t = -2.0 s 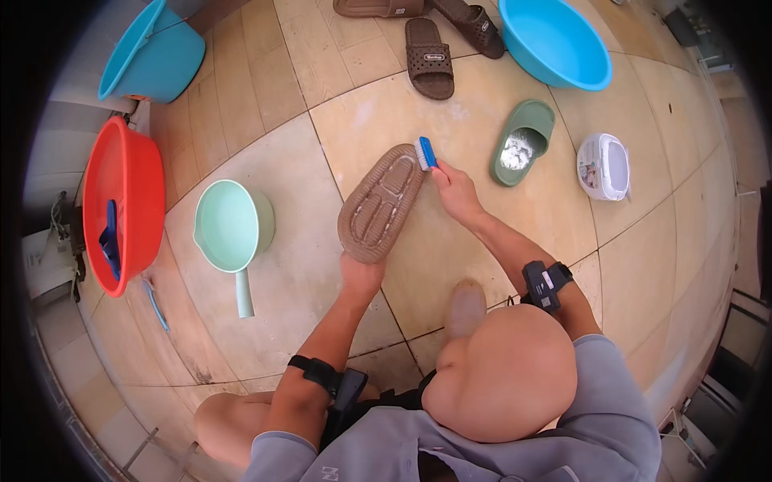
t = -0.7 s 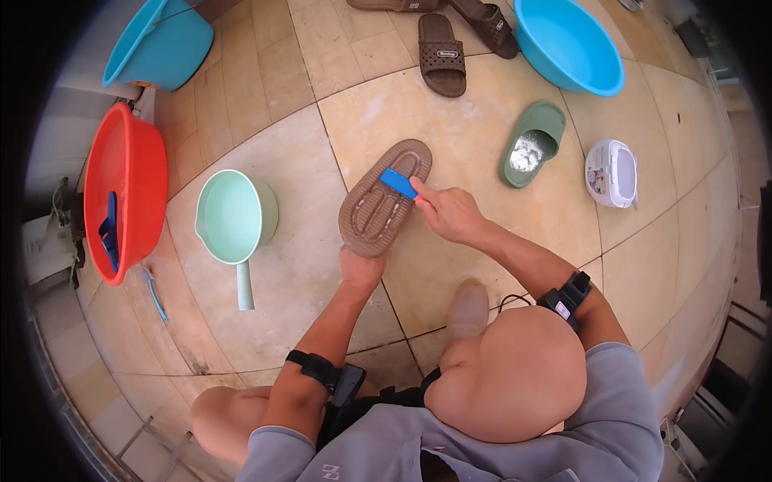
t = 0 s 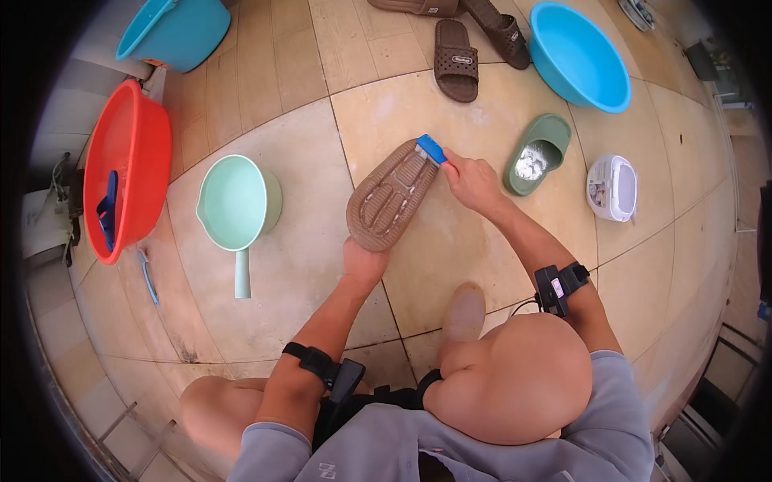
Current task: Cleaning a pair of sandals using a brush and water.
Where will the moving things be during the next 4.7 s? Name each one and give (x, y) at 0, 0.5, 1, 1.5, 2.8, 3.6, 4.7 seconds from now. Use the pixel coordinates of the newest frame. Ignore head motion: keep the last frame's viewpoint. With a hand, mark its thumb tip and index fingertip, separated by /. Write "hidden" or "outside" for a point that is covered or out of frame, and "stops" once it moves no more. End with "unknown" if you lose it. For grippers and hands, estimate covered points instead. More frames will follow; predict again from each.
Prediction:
light brown slide sandal: (392, 195) (393, 195) (391, 201) (392, 187) (372, 152) (388, 178) (384, 183)
blue and pink scrub brush: (435, 153) (451, 171) (368, 191) (448, 143) (429, 135) (425, 156) hidden
left hand: (386, 229)/(390, 217) (388, 233)/(388, 218) (383, 237)/(393, 216) (385, 222)/(382, 208) (335, 154)/(341, 169) (359, 155)/(338, 185) (358, 157)/(338, 188)
right hand: (443, 172)/(442, 161) (452, 193)/(450, 173) (390, 189)/(379, 187) (462, 149)/(454, 150) (434, 144)/(431, 138) (432, 148)/(423, 143) (399, 187)/(397, 187)

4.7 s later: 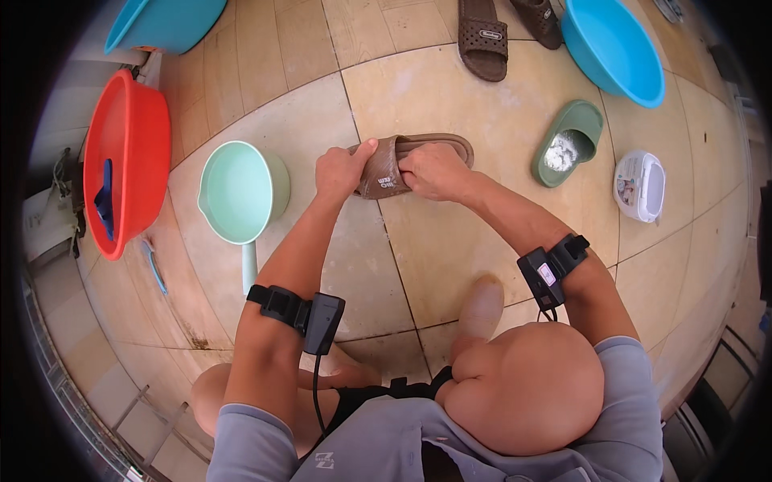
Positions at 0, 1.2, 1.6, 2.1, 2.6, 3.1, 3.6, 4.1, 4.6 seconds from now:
light brown slide sandal: (408, 164) (412, 165) (406, 163) (395, 178) (386, 181) (388, 177) (394, 180) (403, 176) (383, 188)
blue and pink scrub brush: hidden (438, 170) (470, 178) (475, 208) (437, 156) (459, 188) (460, 139) (461, 160) (409, 157)
left hand: (379, 135)/(356, 167) (369, 138)/(353, 170) (370, 179)/(359, 185) (403, 196)/(382, 203) (395, 192)/(378, 200) (400, 189)/(380, 200) (402, 189)/(383, 201) (406, 177)/(410, 196) (369, 168)/(374, 182)
right hand: (424, 169)/(422, 169) (459, 171)/(465, 172) (486, 189)/(487, 191) (491, 207)/(498, 205) (485, 187)/(491, 192) (468, 185)/(476, 187) (456, 142)/(466, 151) (462, 174)/(468, 186) (430, 161)/(438, 171)

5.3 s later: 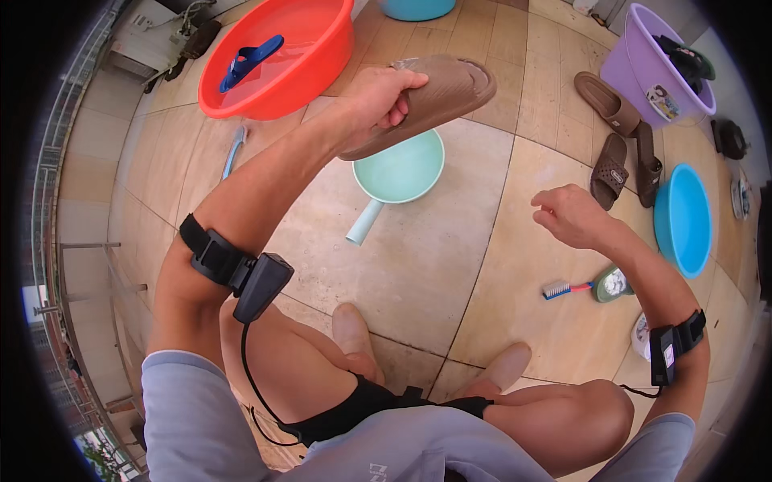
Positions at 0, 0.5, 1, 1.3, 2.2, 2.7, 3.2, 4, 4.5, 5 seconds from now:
light brown slide sandal: (422, 102) (303, 180) (294, 164) (301, 171) (283, 189) (258, 180) (256, 175) (266, 173) (284, 185) (345, 9)
left hand: (421, 81)/(406, 99) (303, 175)/(299, 186) (300, 184)/(300, 190) (305, 183)/(298, 195) (271, 187)/(285, 185) (250, 187)/(268, 180) (252, 185)/(268, 177) (254, 184)/(268, 175) (272, 169)/(278, 181) (305, 38)/(301, 36)
right hand: (541, 211)/(541, 206) (422, 146)/(423, 152) (407, 142)/(407, 153) (390, 133)/(400, 137) (388, 131)/(392, 138) (313, 124)/(306, 135) (307, 129)/(299, 143) (423, 146)/(426, 154) (374, 154)/(376, 147) (583, 251)/(580, 253)

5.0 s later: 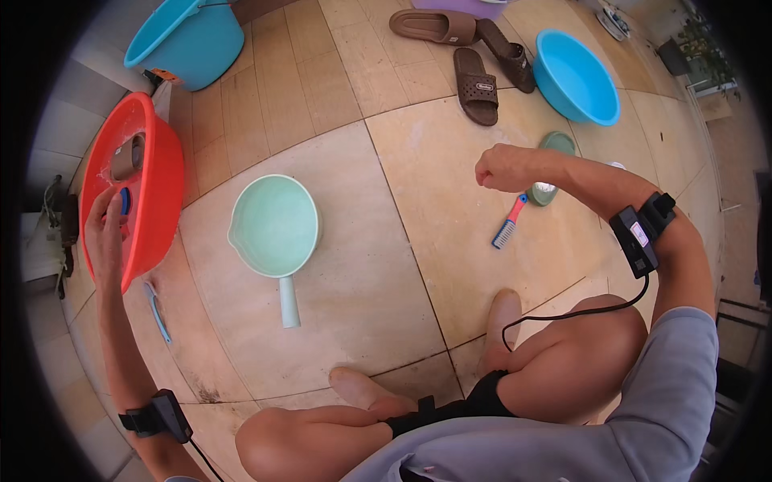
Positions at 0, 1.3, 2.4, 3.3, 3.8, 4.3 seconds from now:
light brown slide sandal: (434, 25) (417, 172) (496, 225) (426, 190) (428, 204) (466, 229)
blue and pink scrub brush: (510, 221) (510, 221) (510, 221) (500, 230) (423, 114) (375, 137)
left hand: (120, 195)/(119, 191) (371, 222)/(400, 214) (515, 179)/(499, 174) (401, 236)/(396, 221) (384, 254)/(379, 234) (345, 231)/(342, 216)
right hand: (489, 181)/(488, 184) (455, 194)/(438, 173) (561, 239)/(558, 234) (514, 216)/(514, 213) (438, 124)/(444, 125) (393, 135)/(395, 141)

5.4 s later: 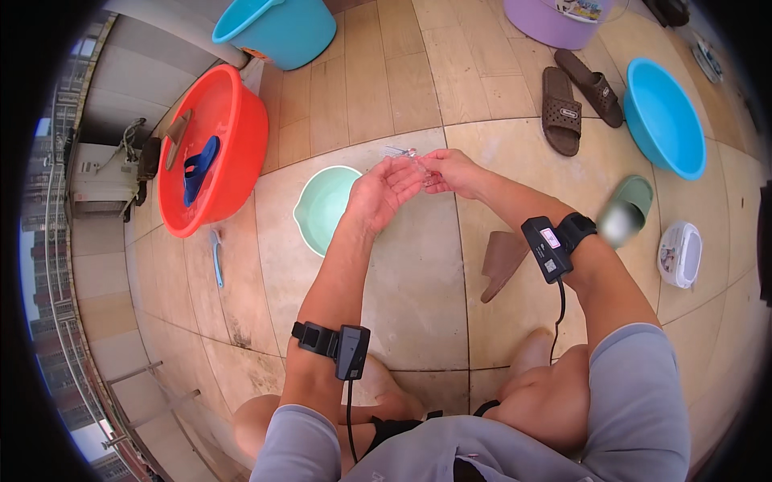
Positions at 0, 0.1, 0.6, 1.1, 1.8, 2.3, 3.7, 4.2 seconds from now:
light brown slide sandal: (503, 261) (503, 261) (503, 261) (539, 246) (497, 227) (505, 234) (513, 242) (494, 237)
blue and pink scrub brush: (407, 154) (402, 161) (482, 141) (609, 267) (544, 215) (546, 218) (544, 240) (526, 253)
left hand: (385, 159)/(405, 160) (386, 165)/(401, 165) (464, 268)/(473, 241) (504, 246)/(508, 238) (504, 248)/(499, 235) (505, 247)/(501, 230) (513, 248)/(508, 231) (504, 250)/(498, 234)
right hand: (425, 159)/(421, 163) (417, 162)/(413, 168) (497, 143)/(492, 140) (616, 277)/(608, 274) (553, 232)/(552, 225) (538, 230)/(536, 228) (551, 249)/(551, 250) (554, 255)/(552, 255)

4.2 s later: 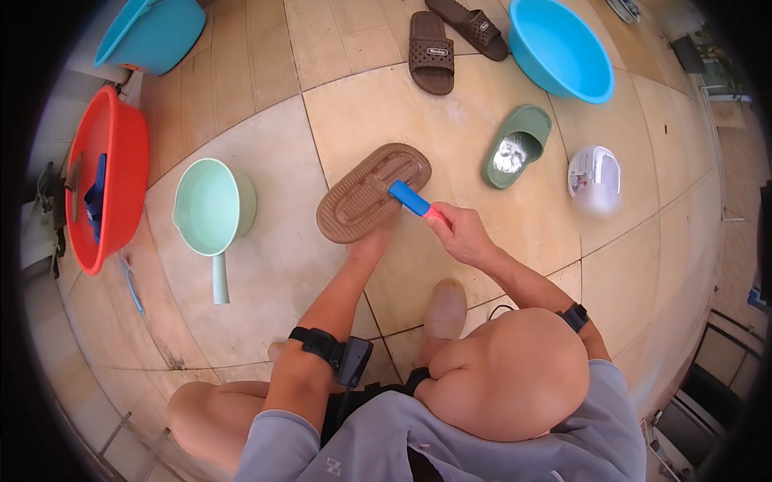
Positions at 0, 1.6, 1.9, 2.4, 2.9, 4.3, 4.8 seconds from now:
light brown slide sandal: (374, 193) (370, 179) (369, 180) (390, 197) (380, 187) (371, 190) (382, 183)
blue and pink scrub brush: (416, 204) (447, 184) (446, 198) (449, 201) (447, 174) (340, 182) (428, 189)
left hand: (396, 205)/(388, 190) (380, 193)/(376, 178) (376, 196)/(372, 181) (387, 214)/(379, 201) (392, 209)/(381, 194) (394, 206)/(389, 196) (394, 208)/(390, 197)
right hand: (450, 201)/(450, 202) (456, 184)/(454, 182) (449, 185)/(448, 190) (448, 206)/(448, 206) (452, 192)/(450, 193) (361, 178)/(373, 180) (433, 200)/(436, 197)

